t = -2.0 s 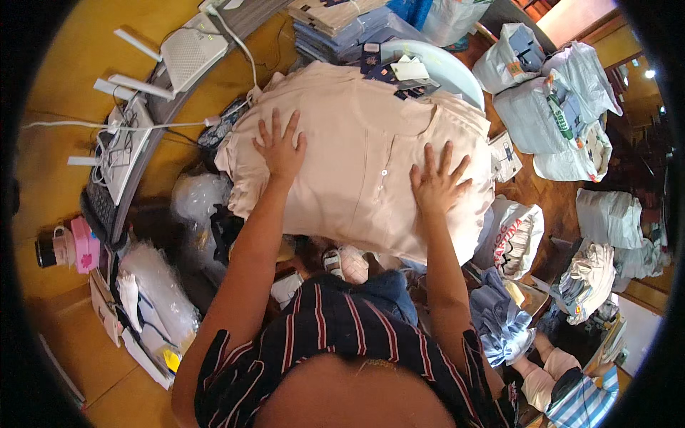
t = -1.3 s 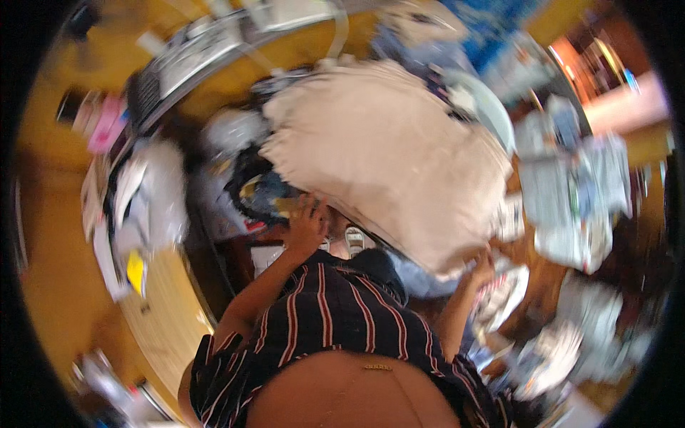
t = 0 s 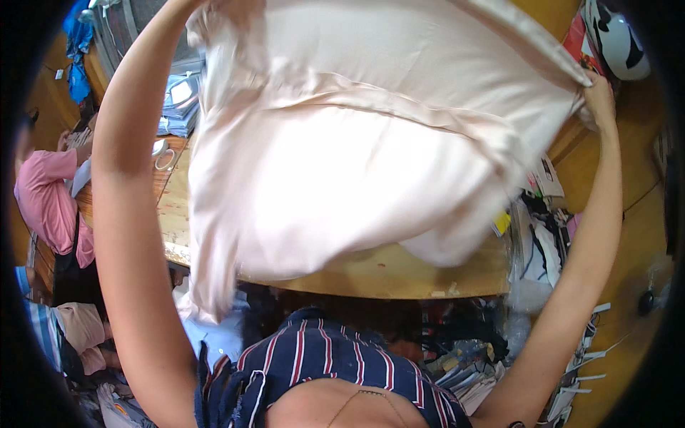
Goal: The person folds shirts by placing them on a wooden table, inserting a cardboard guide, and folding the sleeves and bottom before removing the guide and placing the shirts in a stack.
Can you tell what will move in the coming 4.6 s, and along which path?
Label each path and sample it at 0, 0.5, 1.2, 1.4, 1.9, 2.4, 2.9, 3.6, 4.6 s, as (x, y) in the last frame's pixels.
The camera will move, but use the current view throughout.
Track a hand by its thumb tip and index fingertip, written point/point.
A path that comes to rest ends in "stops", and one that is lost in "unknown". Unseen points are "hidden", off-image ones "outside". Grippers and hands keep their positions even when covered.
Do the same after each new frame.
pale pink long-sleeved shirt: (364, 144) (402, 92) (360, 219) (353, 220) (349, 224) (351, 220) (357, 225) (340, 212) (363, 211)
left hand: outside (179, 39)/(184, 25) (373, 274)/(376, 248) (377, 286)/(381, 263) (244, 256)/(229, 238) (249, 192)/(244, 178) (271, 167)/(265, 153) (389, 274)/(392, 248) (267, 244)/(256, 222)
right hand: (584, 83)/(578, 70) (590, 185)/(592, 168) (466, 193)/(467, 192) (453, 183)/(453, 181) (457, 203)/(461, 187) (463, 266)/(473, 265) (420, 177)/(429, 168) (488, 166)/(489, 167) (338, 258)/(355, 233)

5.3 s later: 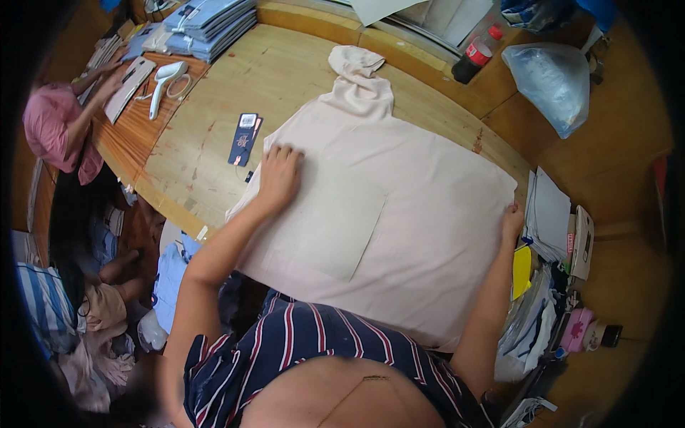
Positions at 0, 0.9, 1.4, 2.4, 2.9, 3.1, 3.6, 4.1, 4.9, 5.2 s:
pale pink long-sleeved shirt: (396, 219) (370, 253) (370, 249) (367, 259) (363, 249) (377, 259) (364, 251) (382, 249) (368, 229) (363, 228)
beige cardboard sheet: (326, 219) (310, 249) (310, 249) (310, 249) hidden hidden hidden hidden hidden hidden
left hand: (298, 164)/(299, 156) (251, 210)/(271, 190) (259, 242)/(263, 226) (251, 222)/(272, 198) (291, 177)/(295, 149) (229, 207)/(224, 215) (271, 277)/(268, 268) (235, 199)/(240, 168) (393, 293)/(414, 276) (391, 292)/(408, 274)
right hand: (511, 204)/(518, 199) (497, 289)/(498, 280) (445, 193)/(439, 179) (288, 367)/(272, 351) (447, 243)/(457, 232) (491, 305)/(498, 303) (454, 350)/(460, 341) (504, 288)/(506, 285) (461, 276)/(474, 269) (401, 246)/(404, 236)

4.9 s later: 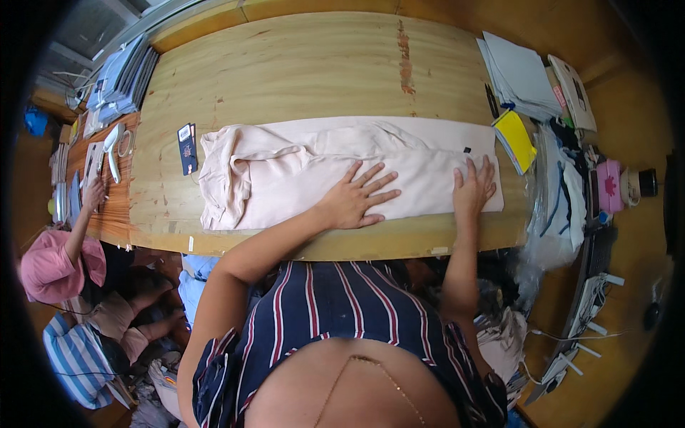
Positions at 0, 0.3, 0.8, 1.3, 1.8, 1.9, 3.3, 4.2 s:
pale pink long-sleeved shirt: (342, 166) (336, 167) (329, 167) (350, 162) (317, 166) (329, 159) (350, 168) (338, 170)
left hand: (385, 217)/(399, 190) (383, 217)/(394, 192) (381, 217)/(394, 189) (219, 229)/(206, 220) (217, 216)/(206, 195) (219, 210)/(208, 187) (211, 213)/(206, 186) (416, 199)/(420, 168)
right hand: (456, 174)/(466, 160) (371, 166)/(368, 154) (491, 212)/(499, 213) (231, 192)/(226, 182) (300, 47)/(307, 48) (298, 46)/(305, 42) (451, 170)/(440, 169) (470, 188)/(486, 180)

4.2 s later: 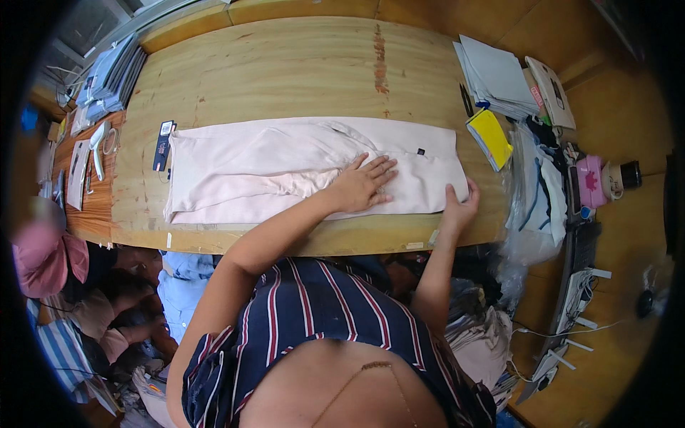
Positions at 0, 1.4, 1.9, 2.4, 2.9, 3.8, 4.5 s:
pale pink long-sleeved shirt: (316, 169) (263, 176) (269, 170) (280, 189) (296, 184) (301, 184) (326, 185)
left hand: (390, 195)/(395, 165) (390, 194)/(383, 156) (394, 200)/(395, 177) (301, 182)/(292, 164) (243, 184)/(237, 175) (240, 156)/(241, 151) (278, 135)/(275, 133)
right hand: (446, 185)/(461, 177) (381, 125)/(380, 111) (404, 141)/(380, 133) (368, 89)/(367, 82) (307, 112)/(310, 117) (322, 109)/(328, 111) (485, 98)/(497, 99)

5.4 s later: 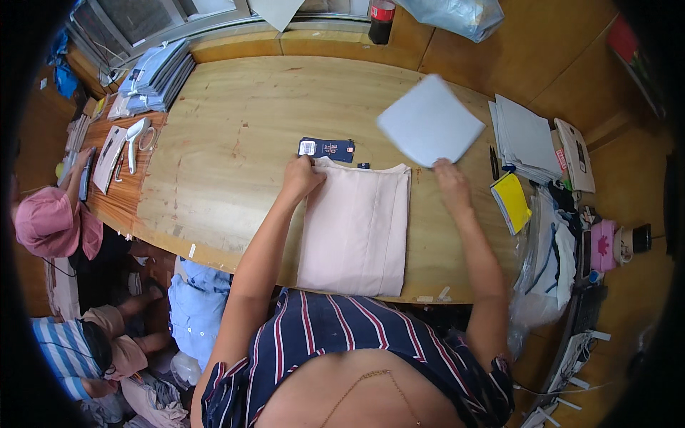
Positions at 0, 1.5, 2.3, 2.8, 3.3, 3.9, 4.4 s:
pale pink long-sleeved shirt: (356, 227) (405, 116) (199, 96) (194, 107) stops
pale pink long-sleeved shirt: hidden hidden hidden outside (431, 410) outside outside
left hand: (323, 176)/(310, 165) (362, 136)/(354, 123) (213, 150)/(196, 148) (224, 141)/(214, 135) (469, 255)/(480, 243) (447, 409)/(465, 418) outside
right hand: (445, 169)/(443, 160) (447, 159)/(455, 151) (232, 111)/(240, 93) (404, 215)/(408, 199) outside outside outside

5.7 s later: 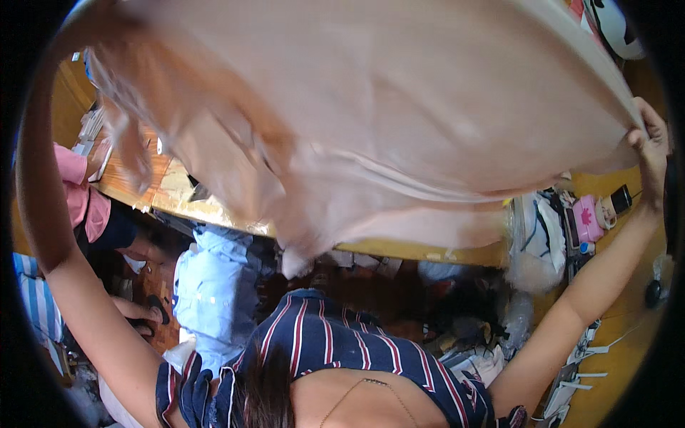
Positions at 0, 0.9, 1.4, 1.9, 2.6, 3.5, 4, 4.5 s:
pale pink long-sleeved shirt: (364, 118) (356, 41) (368, 188) (366, 179) (369, 202) (354, 177) (379, 177) (379, 177)
beige cardboard sheet: hidden hidden hidden hidden hidden (460, 103) (317, 175) (318, 177)
left hand: outside (151, 61)/(161, 29) (275, 215)/(269, 194) (275, 155)/(265, 139) unknown
right hand: (620, 134)/(619, 102) (603, 146)/(606, 139) (479, 243)/(486, 226) (451, 212)/(458, 201) (445, 140)/(449, 134) (507, 132)/(512, 129) (356, 209)/(364, 202) (349, 216)/(356, 211)

